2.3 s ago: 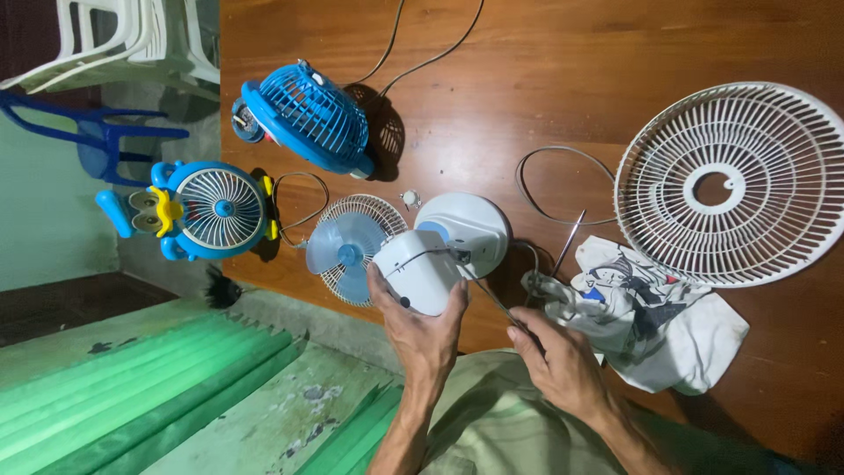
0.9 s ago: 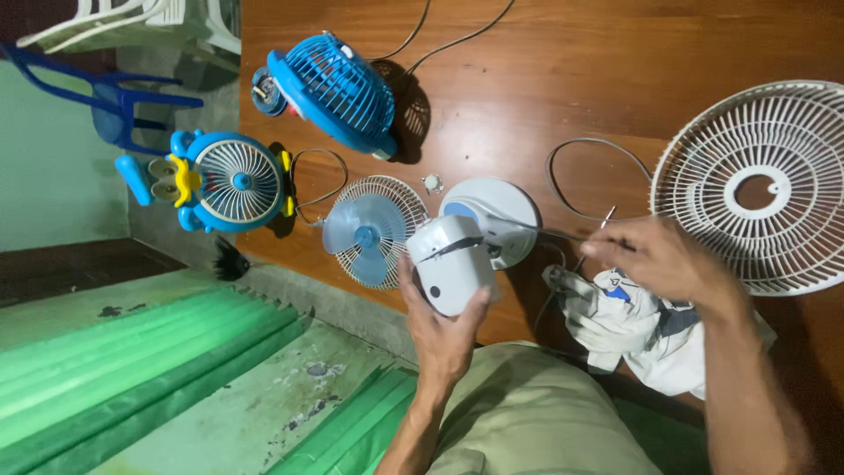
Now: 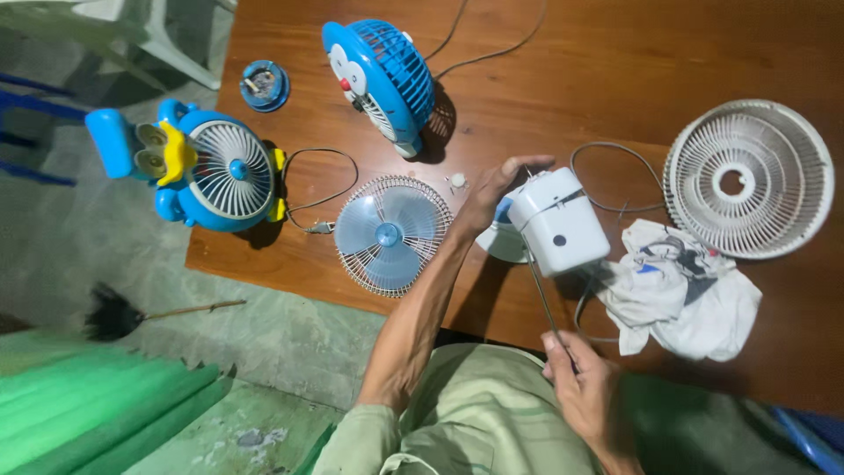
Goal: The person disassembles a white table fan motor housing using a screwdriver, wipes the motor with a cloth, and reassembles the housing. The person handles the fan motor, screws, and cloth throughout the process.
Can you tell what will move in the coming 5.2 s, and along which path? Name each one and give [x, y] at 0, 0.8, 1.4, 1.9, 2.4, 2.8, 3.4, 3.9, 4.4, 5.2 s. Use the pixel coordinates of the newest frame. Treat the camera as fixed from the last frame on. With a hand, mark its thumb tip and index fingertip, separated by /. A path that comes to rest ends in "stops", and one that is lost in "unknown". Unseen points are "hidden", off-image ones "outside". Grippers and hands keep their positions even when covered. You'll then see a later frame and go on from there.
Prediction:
white rear motor cover: [568, 235] [570, 241] [591, 257] [591, 256] [593, 249] [600, 266] [588, 238] [583, 206] stops
white fan motor and base: [525, 214] [518, 222] [539, 236] [547, 236] [544, 229] [544, 241] [529, 225] [530, 211] [534, 216] [539, 219]
long screwdriver with translucent handle: hidden hidden hidden hidden hidden hidden hidden [572, 284] [588, 295] [596, 288]
purple-handled screwdriver: [554, 330] [552, 328] [571, 346] [575, 347] [575, 327] [568, 336] [589, 301] [605, 274] stops
left hand: [511, 165]/[544, 163] [537, 242]/[563, 184] [561, 265]/[581, 217] [564, 251]/[581, 222] [563, 245]/[584, 204] [565, 255]/[577, 210] [551, 228]/[552, 186] [553, 201]/[542, 163] stops
right hand: [549, 342]/[546, 339] [550, 336]/[552, 326] [569, 357]/[573, 348] [577, 358]/[583, 348] [571, 347]/[577, 335] [564, 357]/[571, 345] [520, 278]/[526, 274] [572, 300]/[575, 291] [593, 302]/[596, 310] [600, 287]/[607, 314]

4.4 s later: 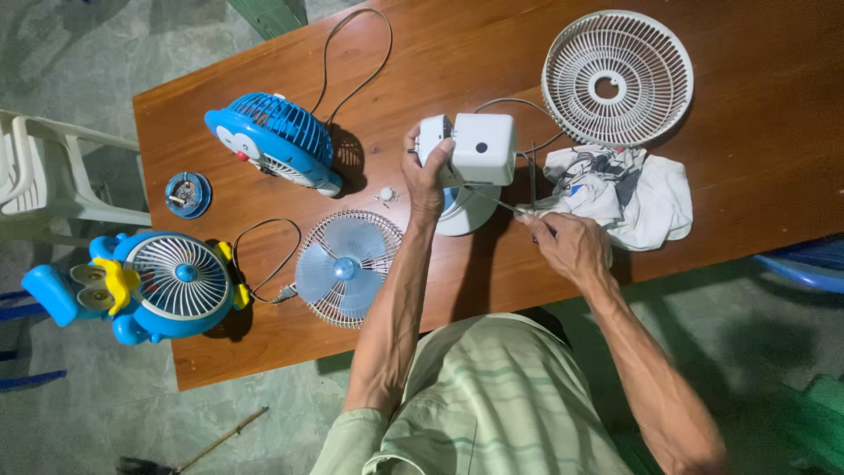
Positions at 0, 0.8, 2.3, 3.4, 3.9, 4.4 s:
white rear motor cover: [483, 148] [486, 146] [542, 132] [542, 132] [542, 129] [566, 137]
white fan motor and base: [446, 169] [452, 169] [452, 146] stops
long screwdriver with translucent handle: [522, 214] [527, 206] [534, 193] [551, 172] stops
left hand: [444, 143]/[431, 121] [448, 142]/[434, 120] [478, 179]/[480, 177] [487, 151]/[496, 141] [504, 184]/[507, 179] [545, 159]/[523, 146]
right hand: [526, 216]/[538, 226] [528, 202]/[550, 225] [534, 164]/[533, 162] [518, 87]/[512, 80] [541, 150]/[552, 154] [590, 135]/[573, 131]

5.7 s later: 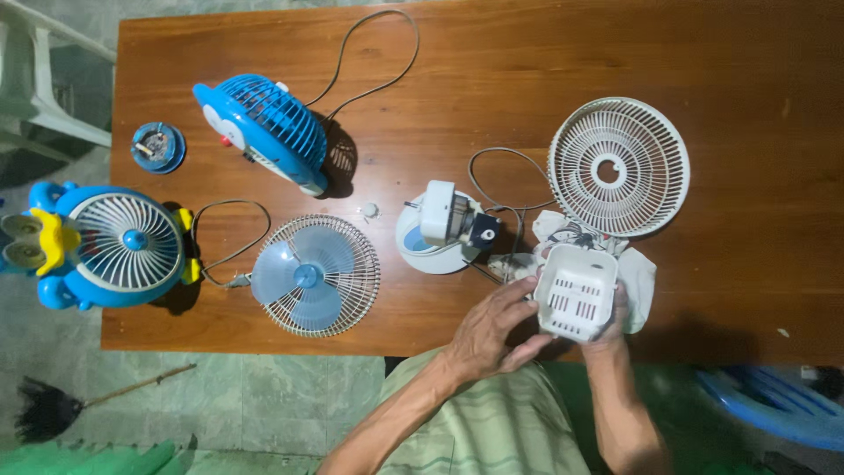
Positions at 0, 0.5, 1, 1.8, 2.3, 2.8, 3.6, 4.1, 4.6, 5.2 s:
white rear motor cover: [576, 292] [534, 253] [496, 233] [481, 232] [480, 241] stops
white fan motor and base: [446, 224] [446, 224] [440, 226] [436, 231] [428, 232] [433, 237] stops
left hand: [544, 341]/[528, 306] [430, 268]/[404, 244] [409, 240]/[403, 223] [417, 217]/[429, 215] [420, 218]/[427, 220] [427, 224]/[430, 209] [433, 230]/[432, 206] [427, 225]/[432, 209] [429, 226]/[434, 209] [425, 220]/[436, 208]
right hand: [621, 290]/[571, 258] [507, 288]/[557, 222] [476, 268]/[519, 200] [466, 267]/[497, 197] [463, 276]/[496, 207] [464, 281]/[505, 212] [467, 279]/[506, 215] stops

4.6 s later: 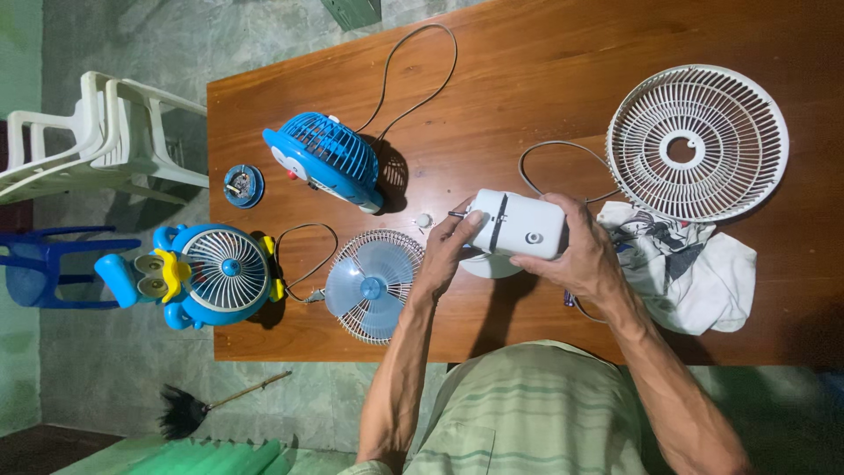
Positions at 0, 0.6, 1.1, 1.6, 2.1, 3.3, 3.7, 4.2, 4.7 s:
white rear motor cover: [530, 226] [529, 226] [527, 228] [536, 225] [535, 223] [531, 222] [532, 223] [532, 217] [538, 205]
white fan motor and base: [488, 231] [488, 231] [489, 230] [491, 229] [487, 227] [486, 224] [485, 225] [485, 221] [492, 204]
left hand: [473, 217]/[480, 201] [470, 211]/[482, 199] [474, 208]/[492, 212] [466, 215]/[488, 215] [462, 227]/[482, 202] [549, 265]/[473, 210] [556, 255]/[463, 218] [563, 250]/[459, 222] [569, 236]/[465, 208]
right hand: [516, 263]/[549, 195] [513, 261]/[549, 195] [510, 259]/[545, 195] [517, 258]/[554, 193] [518, 258]/[552, 191] [516, 256]/[548, 189] [514, 258]/[549, 186] [555, 267]/[567, 169] [556, 255]/[561, 155]

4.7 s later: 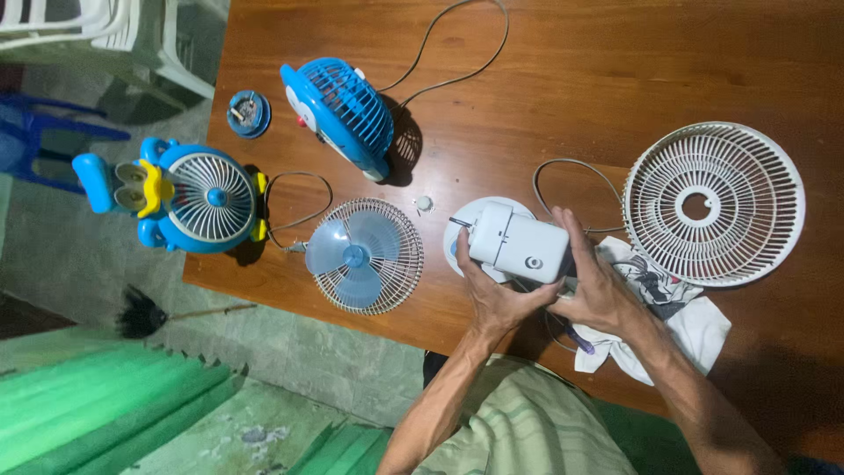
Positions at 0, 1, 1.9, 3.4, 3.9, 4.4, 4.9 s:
white fan motor and base: [488, 235] [500, 234] [502, 225] [500, 206] [500, 210] [500, 210] [512, 216]
left hand: [555, 287]/[460, 231] [568, 289]/[476, 228] [557, 281]/[474, 220] [543, 284]/[484, 197] [546, 285]/[476, 198] [546, 288]/[483, 198] [477, 202]/[486, 201]
right hand: [537, 301]/[570, 210] [536, 285]/[568, 216] [580, 284]/[546, 191] [554, 279]/[519, 181] [558, 285]/[526, 168] [539, 284]/[556, 199] [524, 292]/[561, 211]

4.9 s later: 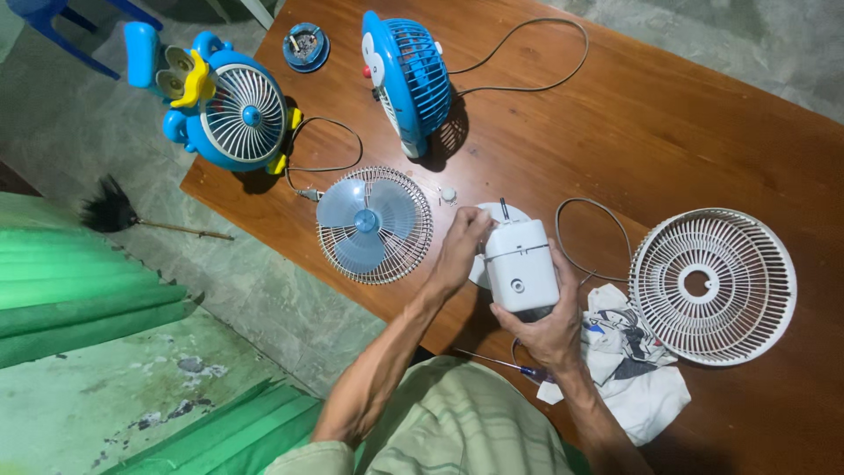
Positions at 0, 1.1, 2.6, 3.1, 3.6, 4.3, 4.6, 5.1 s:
left hand: [485, 212]/[490, 215] [526, 233]/[545, 230] [517, 226]/[540, 227] [515, 227]/[539, 226] [515, 228]/[538, 232] [519, 234]/[542, 228] stops
right hand: [494, 309]/[557, 250] [491, 302]/[556, 272] [488, 297]/[548, 265] [492, 297]/[556, 266] [497, 299]/[559, 267] [494, 299]/[557, 270] stops

